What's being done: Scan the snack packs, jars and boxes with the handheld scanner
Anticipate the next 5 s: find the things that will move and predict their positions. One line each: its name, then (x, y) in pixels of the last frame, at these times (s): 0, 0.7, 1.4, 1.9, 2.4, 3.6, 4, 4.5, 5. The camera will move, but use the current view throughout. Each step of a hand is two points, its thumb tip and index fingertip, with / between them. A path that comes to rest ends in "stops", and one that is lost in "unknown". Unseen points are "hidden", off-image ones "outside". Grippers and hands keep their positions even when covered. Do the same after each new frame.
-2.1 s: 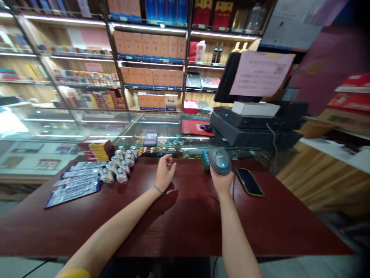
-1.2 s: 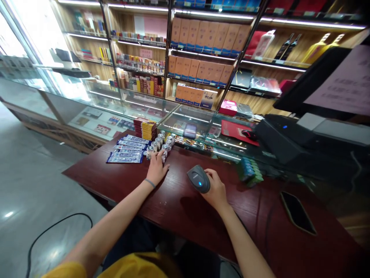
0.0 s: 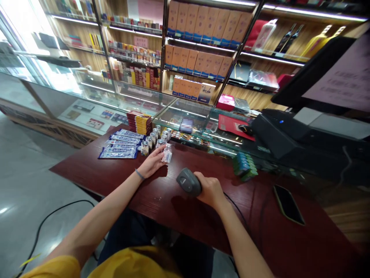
gray handheld barcode scanner: (188, 182) (225, 167) (276, 171) hidden hidden (208, 171) (204, 172) (195, 178) (191, 181)
small jar of pink candy: (167, 155) (172, 156) (223, 156) (231, 156) stops
small jar of pink candy: (160, 146) (160, 146) (160, 146) (160, 146) (160, 146) (160, 146) (162, 147) (167, 151) (167, 152)
left hand: (165, 154)/(166, 146) (174, 155)/(175, 147) (226, 158)/(223, 149) (230, 158)/(230, 154) (230, 159)/(230, 153) (164, 149)/(161, 137) (164, 152)/(164, 141) (166, 148)/(167, 140) (167, 149)/(169, 141)
right hand: (195, 188)/(192, 177) (221, 173)/(227, 166) (260, 172)/(273, 170) unknown

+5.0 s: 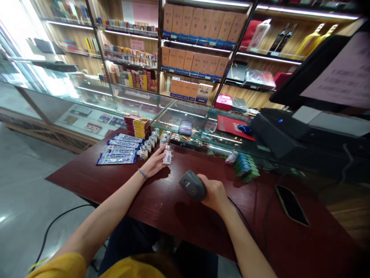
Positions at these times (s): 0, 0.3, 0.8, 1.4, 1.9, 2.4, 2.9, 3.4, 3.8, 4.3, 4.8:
gray handheld barcode scanner: (193, 185) (195, 182) (217, 172) (264, 170) (279, 173) (279, 174) (276, 173) (251, 168) (215, 167) (204, 172) (204, 172)
small jar of pink candy: (167, 156) (164, 158) (175, 158) (221, 160) (233, 160) stops
small jar of pink candy: (164, 144) (164, 144) (164, 144) (164, 144) (164, 144) (164, 144) (164, 144) (164, 144) (163, 144) (165, 143) (173, 151)
left hand: (167, 153)/(168, 145) (166, 153)/(168, 147) (176, 160)/(175, 147) (223, 164)/(221, 152) (231, 166)/(232, 157) (232, 166)/(233, 157) (231, 168)/(227, 153) (187, 151)/(185, 142) (167, 147)/(162, 137) (167, 150)/(165, 140) (168, 147)/(172, 143)
right hand: (200, 191)/(196, 179) (201, 189)/(198, 176) (216, 179)/(220, 168) (252, 172)/(264, 169) (261, 173)/(278, 172) (261, 173)/(277, 173) (260, 173)/(274, 171) (238, 170)/(248, 168) (211, 174)/(216, 166) (205, 179)/(206, 170) unknown

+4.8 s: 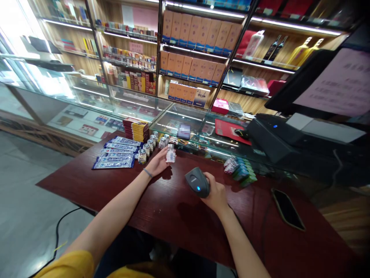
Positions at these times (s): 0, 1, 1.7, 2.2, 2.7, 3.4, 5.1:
gray handheld barcode scanner: (203, 177) (204, 178) (257, 173) (270, 176) (270, 177) (256, 173) (199, 178)
small jar of pink candy: (171, 154) (174, 157) (218, 165) (231, 168) (234, 171) stops
small jar of pink candy: (164, 143) (164, 143) (164, 143) (164, 143) (164, 143) (164, 143) (171, 151)
left hand: (167, 151)/(171, 147) (174, 156)/(171, 148) (223, 169)/(219, 160) (234, 177)/(237, 169) (236, 177)/(239, 169) (197, 160)/(192, 150) (169, 146)/(170, 140)

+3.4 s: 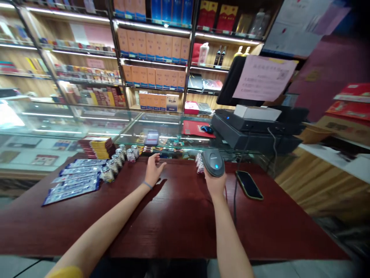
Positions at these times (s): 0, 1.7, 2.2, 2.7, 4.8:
gray handheld barcode scanner: (213, 162) (167, 181) (161, 186) (174, 175) (217, 159)
small jar of pink candy: (131, 155) (138, 162) (139, 163) (142, 162) (203, 173)
left hand: (166, 163)/(159, 155) (135, 156)/(137, 151) (137, 157)/(139, 150) (142, 161)/(141, 151) (174, 165)/(169, 156)
right hand: (203, 167)/(210, 162) (170, 186)/(170, 173) (168, 193)/(165, 184) (175, 183)/(176, 174) (204, 165)/(211, 161)

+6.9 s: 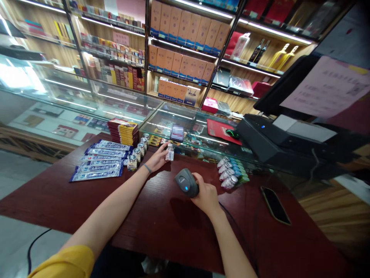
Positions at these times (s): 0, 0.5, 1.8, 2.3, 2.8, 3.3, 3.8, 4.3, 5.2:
gray handheld barcode scanner: (187, 183) hidden hidden (281, 185) (242, 173) (183, 181) (174, 189) (170, 197) (197, 180)
small jar of pink candy: (170, 153) (170, 152) (233, 189) stops
small jar of yellow candy: (132, 164) (132, 164) (132, 164) (132, 164) (132, 164) (132, 164) (129, 161) (148, 170) (162, 166)
left hand: (169, 151)/(170, 142) (169, 152)/(169, 142) (233, 194)/(235, 187) (234, 197)/(232, 180) (170, 163)/(166, 154) (138, 163)/(125, 150) (138, 165)/(128, 153) (147, 171)/(148, 156) (163, 161)/(161, 148)

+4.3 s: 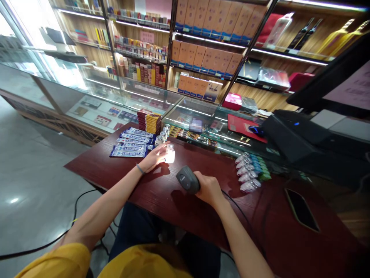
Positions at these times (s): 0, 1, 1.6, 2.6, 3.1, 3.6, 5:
gray handheld barcode scanner: (188, 180) (214, 168) (271, 170) (301, 181) (293, 176) (248, 166) (196, 176)
small jar of yellow candy: (169, 154) (182, 151) (224, 150) (236, 154) stops
small jar of yellow candy: (159, 141) (159, 141) (159, 141) (159, 141) (159, 141) (159, 141) (174, 149)
left hand: (169, 154)/(170, 143) (184, 146)/(182, 136) (229, 154)/(224, 147) (234, 158)/(233, 153) (227, 157)/(225, 146) (187, 143)/(186, 136) (173, 147)/(176, 140)
right hand: (195, 187)/(192, 177) (214, 176)/(217, 166) (257, 172)/(270, 165) (279, 177)/(285, 177) (274, 173)/(278, 174) (232, 169)/(236, 165) (204, 185)/(201, 168)

